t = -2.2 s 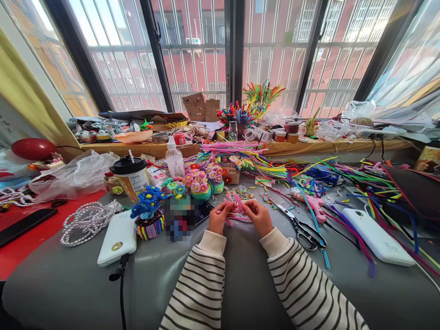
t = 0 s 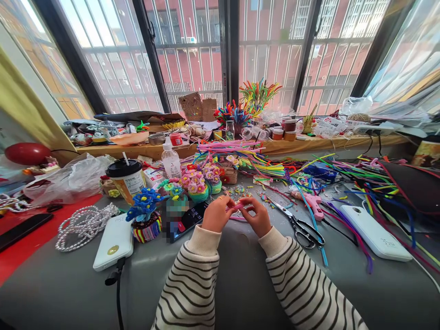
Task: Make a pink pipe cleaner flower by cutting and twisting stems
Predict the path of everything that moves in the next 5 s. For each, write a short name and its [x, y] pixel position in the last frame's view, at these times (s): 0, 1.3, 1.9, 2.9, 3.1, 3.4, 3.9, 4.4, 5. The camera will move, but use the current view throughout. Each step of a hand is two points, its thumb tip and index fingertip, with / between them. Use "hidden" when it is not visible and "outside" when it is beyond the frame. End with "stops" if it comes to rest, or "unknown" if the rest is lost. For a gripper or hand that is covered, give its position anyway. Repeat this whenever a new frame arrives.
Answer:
bundle of short pink pipe cleaners: [236, 206] [230, 195] [227, 196] [239, 204] [240, 205] [240, 206] [240, 208] [240, 213] [205, 201]
left hand: [237, 209]/[236, 207] [235, 199]/[237, 198] [229, 201]/[231, 197] [240, 208]/[240, 206] [240, 208]/[240, 205] [243, 209]/[241, 209] [243, 209]/[246, 209] [244, 212]/[247, 212] [214, 204]/[214, 202]
right hand: [242, 209]/[240, 203] [242, 207]/[241, 200] [244, 206]/[243, 203] [247, 205]/[242, 203] [247, 205]/[242, 203] [246, 205]/[242, 202] [246, 205]/[241, 202] [244, 205]/[238, 202] [237, 223]/[238, 221]

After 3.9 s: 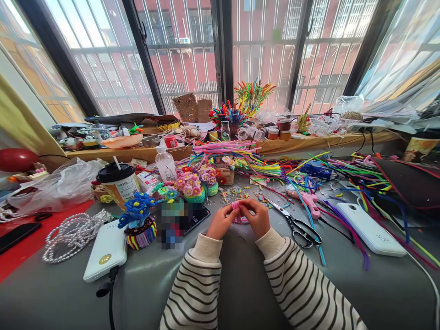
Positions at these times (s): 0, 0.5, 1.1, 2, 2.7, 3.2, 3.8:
bundle of short pink pipe cleaners: [236, 210] [237, 215] [201, 204] [229, 210] [232, 213] [237, 212] [232, 209]
single short pink pipe cleaner: [242, 223] [236, 223] [229, 223] hidden hidden hidden hidden
left hand: [240, 211]/[243, 211] [241, 214]/[244, 213] [211, 207]/[211, 205] [232, 215]/[234, 218] [239, 211]/[237, 224] [225, 221]/[225, 229] [236, 208]/[238, 216]
right hand: [242, 207]/[238, 204] [241, 207]/[234, 204] [235, 225]/[235, 223] [238, 212]/[234, 214] [238, 213]/[230, 205] [244, 207]/[237, 201] [238, 211]/[232, 207]

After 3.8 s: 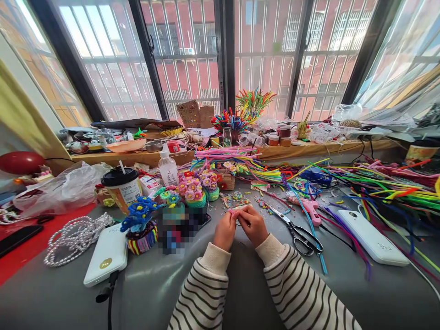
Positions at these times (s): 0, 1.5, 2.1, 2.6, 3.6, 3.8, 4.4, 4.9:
bundle of short pink pipe cleaners: [233, 214] [234, 218] [232, 214] [234, 225] [234, 219] [235, 219] [240, 221] [236, 217]
left hand: [237, 213]/[238, 221] [232, 219]/[231, 221] [233, 217]/[238, 217] [234, 217]/[239, 218] [235, 225]/[235, 227] [237, 226]/[236, 226] [240, 225]/[237, 224] [233, 220]/[233, 219]
right hand: [239, 216]/[233, 213] [236, 220]/[232, 220] [239, 216]/[237, 215] [240, 217]/[234, 214] [237, 219]/[235, 220] [238, 218]/[236, 220] [241, 214]/[242, 219] [239, 214]/[234, 214]

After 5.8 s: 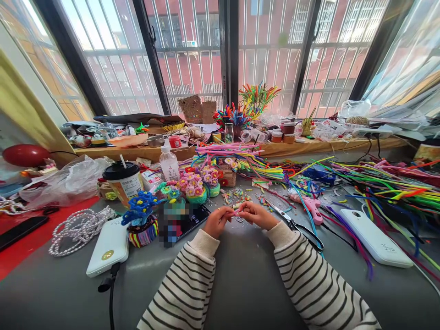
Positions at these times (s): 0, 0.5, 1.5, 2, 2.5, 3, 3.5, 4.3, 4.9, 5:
bundle of short pink pipe cleaners: [236, 214] [243, 222] [235, 214] [239, 212] [235, 218] [232, 218] [235, 218] [236, 221] [231, 223] [230, 221]
left hand: [231, 215]/[234, 215] [239, 220]/[242, 224] [237, 210]/[232, 221] [238, 214]/[235, 210] [235, 217]/[231, 227] [233, 214]/[227, 224] [237, 220]/[236, 217] [234, 221]/[233, 224] [233, 220]/[228, 231] [232, 219]/[230, 228]
right hand: [241, 214]/[239, 214] [243, 218]/[241, 228] [239, 216]/[238, 215] [240, 213]/[241, 214] [238, 220]/[240, 219] [236, 218]/[235, 219] [238, 220]/[238, 220] [238, 222]/[240, 223] [234, 223]/[235, 222] [235, 220]/[235, 220]

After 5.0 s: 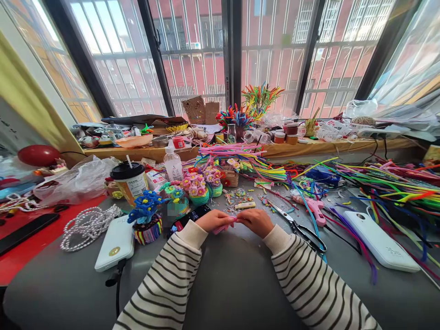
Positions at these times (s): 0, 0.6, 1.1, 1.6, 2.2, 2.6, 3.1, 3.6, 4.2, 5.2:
bundle of short pink pipe cleaners: [232, 221] [233, 217] [233, 218] [232, 218] [233, 216] [233, 216] [235, 212] [232, 215] [233, 216] [236, 216]
pink pipe cleaner flowers in a green pot: [197, 190] [197, 190] [197, 190] [195, 186] [191, 184] [177, 165] [176, 166] [199, 184] [194, 186] [201, 181]
left hand: [234, 219]/[233, 228] [180, 212]/[187, 208] [195, 204]/[191, 199] [206, 196]/[185, 189] [202, 191]/[179, 186] [190, 178]/[168, 170] [192, 180]/[167, 170] [209, 195]/[190, 186] [205, 198]/[184, 190] [203, 188]/[188, 181]
right hand: [237, 220]/[238, 220] [245, 215]/[244, 215] [245, 215]/[244, 216] [245, 216]/[244, 216] [246, 214]/[244, 214] [246, 215]/[244, 214] [248, 211]/[247, 211] [246, 213]/[245, 213] stops

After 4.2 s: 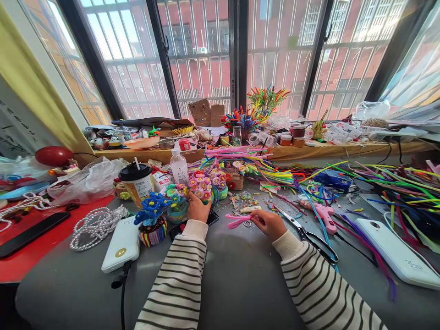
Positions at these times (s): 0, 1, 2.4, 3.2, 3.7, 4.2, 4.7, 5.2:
pink pipe cleaner flowers in a green pot: [200, 188] [207, 184] [185, 178] [203, 187] stops
short blue pipe cleaner: hidden hidden [251, 183] [249, 182] [247, 183] [246, 184] [243, 186] [241, 187]
left hand: [210, 200]/[189, 191] [209, 190]/[194, 183] [198, 193]/[172, 185] [212, 198]/[194, 190] [211, 200]/[192, 190] [212, 195]/[191, 184] [209, 181]/[205, 173] [219, 191]/[213, 180]
right hand: [252, 218]/[251, 217] [254, 219]/[252, 218] [257, 188]/[256, 188] [248, 192]/[248, 192] [247, 193]/[247, 193] [246, 193]/[246, 193] [244, 195]/[243, 195] [243, 196]/[242, 196]

